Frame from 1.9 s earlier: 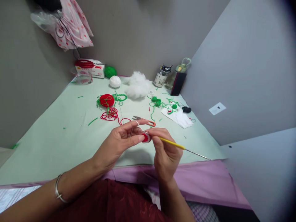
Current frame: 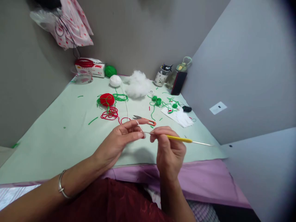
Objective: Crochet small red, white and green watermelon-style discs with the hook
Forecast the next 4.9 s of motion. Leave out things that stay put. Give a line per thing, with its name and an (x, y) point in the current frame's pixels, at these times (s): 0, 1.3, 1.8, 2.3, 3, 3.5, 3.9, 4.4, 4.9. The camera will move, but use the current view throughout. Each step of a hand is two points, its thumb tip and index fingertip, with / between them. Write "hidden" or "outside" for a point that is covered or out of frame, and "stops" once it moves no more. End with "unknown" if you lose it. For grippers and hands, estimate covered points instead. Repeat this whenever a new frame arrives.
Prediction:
yellow-handled crochet hook: (178, 139) (172, 144) (176, 143) (177, 151) (183, 145) (184, 142) (162, 158) (177, 134) (167, 162)
small red and white crocheted disc: (142, 134) (147, 137) (149, 139) (148, 139) (144, 137) (142, 134) (144, 138) stops
left hand: (146, 132)/(148, 122) (149, 134)/(151, 122) (151, 137)/(150, 120) (150, 135)/(151, 123) (147, 134)/(147, 119) (146, 132)/(148, 121) (148, 132)/(150, 124) stops
right hand: (160, 134)/(153, 134) (153, 138)/(147, 134) (158, 136)/(154, 133) (158, 140)/(153, 136) (164, 140)/(156, 138) (163, 137)/(155, 136) (153, 139)/(147, 134) (164, 132)/(156, 133) (154, 143)/(147, 138)

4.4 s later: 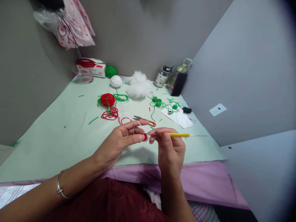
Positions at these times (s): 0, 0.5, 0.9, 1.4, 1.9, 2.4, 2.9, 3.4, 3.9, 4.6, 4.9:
yellow-handled crochet hook: (177, 134) (166, 162) (168, 156) (174, 144) (179, 138) (178, 138) (182, 151) (181, 141) (183, 141) (183, 143) (182, 157)
small red and white crocheted disc: (145, 138) (145, 139) (146, 136) (146, 137) (141, 136) (145, 137) (143, 136) (145, 137) (141, 132) (144, 135) (143, 135)
right hand: (164, 132)/(156, 133) (154, 143)/(147, 138) (151, 139)/(146, 136) (155, 137)/(149, 135) (163, 135)/(157, 136) (163, 134)/(157, 134) (161, 143)/(154, 139) (164, 137)/(156, 136) (163, 136)/(156, 135) (165, 138)/(157, 136) (160, 146)/(153, 142)

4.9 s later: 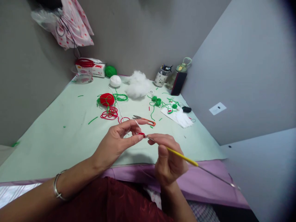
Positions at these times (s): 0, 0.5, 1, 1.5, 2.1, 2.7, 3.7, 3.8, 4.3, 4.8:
yellow-handled crochet hook: (181, 156) (154, 168) (159, 160) (176, 139) (155, 167) (172, 149) (151, 164) (168, 157) (163, 157) (174, 140)
small red and white crocheted disc: (142, 135) (145, 136) (143, 138) (144, 135) (144, 136) (142, 134) (143, 135) (143, 136) (143, 138) (148, 139)
left hand: (144, 135)/(148, 124) (147, 134)/(148, 120) (149, 134)/(150, 121) (147, 135)/(150, 123) (146, 134)/(148, 123) (146, 132)/(149, 125) (147, 134)/(148, 121) (146, 132)/(148, 123) (147, 133)/(150, 124) (149, 138)/(150, 123)
right hand: (159, 145)/(152, 141) (149, 144)/(143, 139) (149, 139)/(144, 135) (159, 133)/(153, 133) (149, 143)/(143, 138) (155, 138)/(150, 133) (146, 143)/(141, 137) (153, 140)/(147, 135) (152, 139)/(147, 134) (158, 135)/(152, 135)

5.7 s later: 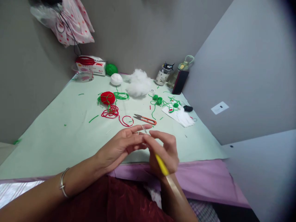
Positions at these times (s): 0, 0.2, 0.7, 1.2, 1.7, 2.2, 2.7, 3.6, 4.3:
yellow-handled crochet hook: (161, 165) (182, 139) (185, 143) (177, 131) (168, 166) (174, 140) (179, 140) (172, 140) (179, 132)
small red and white crocheted disc: (144, 141) (145, 137) (142, 132) (146, 136) (144, 135) (146, 136) (140, 133) (143, 138) (146, 137)
right hand: (151, 143)/(145, 137) (165, 136)/(157, 136) (162, 136)/(156, 133) (167, 130)/(159, 132) (149, 146)/(144, 139) (159, 134)/(152, 134) (160, 134)/(154, 133) (157, 134)/(151, 134) (168, 131)/(161, 134)

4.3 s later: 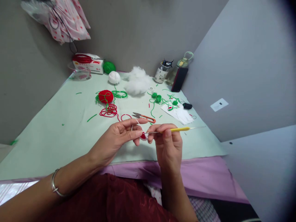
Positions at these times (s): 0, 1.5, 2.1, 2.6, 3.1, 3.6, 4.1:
yellow-handled crochet hook: (178, 129) (160, 161) (175, 137) (174, 130) (169, 127) (163, 107) (146, 105)
small red and white crocheted disc: (144, 136) (140, 134) (143, 134) (140, 138) (145, 130) (146, 110) (137, 112)
left hand: (145, 131)/(148, 122) (143, 128)/(147, 118) (146, 133)/(151, 121) (148, 140)/(154, 124) (150, 135)/(147, 113) (149, 111)/(146, 97) (138, 114)/(138, 111)
right hand: (166, 129)/(159, 132) (146, 140)/(141, 135) (157, 132)/(152, 132) (166, 128)/(160, 132) (154, 123)/(149, 123) (145, 106)/(145, 105) (136, 106)/(136, 108)

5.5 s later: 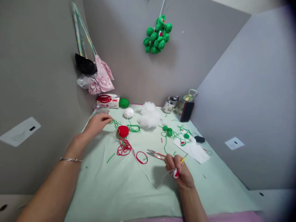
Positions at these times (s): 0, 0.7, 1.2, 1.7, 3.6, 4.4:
yellow-handled crochet hook: (182, 162) (182, 157) (184, 168) (183, 166) stops
small red and white crocheted disc: (175, 174) (176, 170) (180, 186) (179, 185) (179, 179) (179, 181)
red yarn ball: (123, 131) (123, 131) (123, 131) (116, 130) (127, 121) hidden
loose green yarn bundle: (125, 126) (135, 45) (143, 127) (138, 132) (150, 96) (143, 134)
loose red yarn tangle: (124, 148) (138, 122) (142, 132) stops
left hand: (114, 120)/(113, 120) (114, 10)/(142, 25) (153, 107)/(159, 104) (118, 134)/(121, 129) (153, 52)/(168, 57) (147, 120)/(145, 119)
right hand: (176, 167)/(178, 171) (179, 164)/(179, 168) (184, 183)/(180, 182) (183, 183)/(180, 182) (183, 174)/(180, 177) (183, 178)/(179, 179)

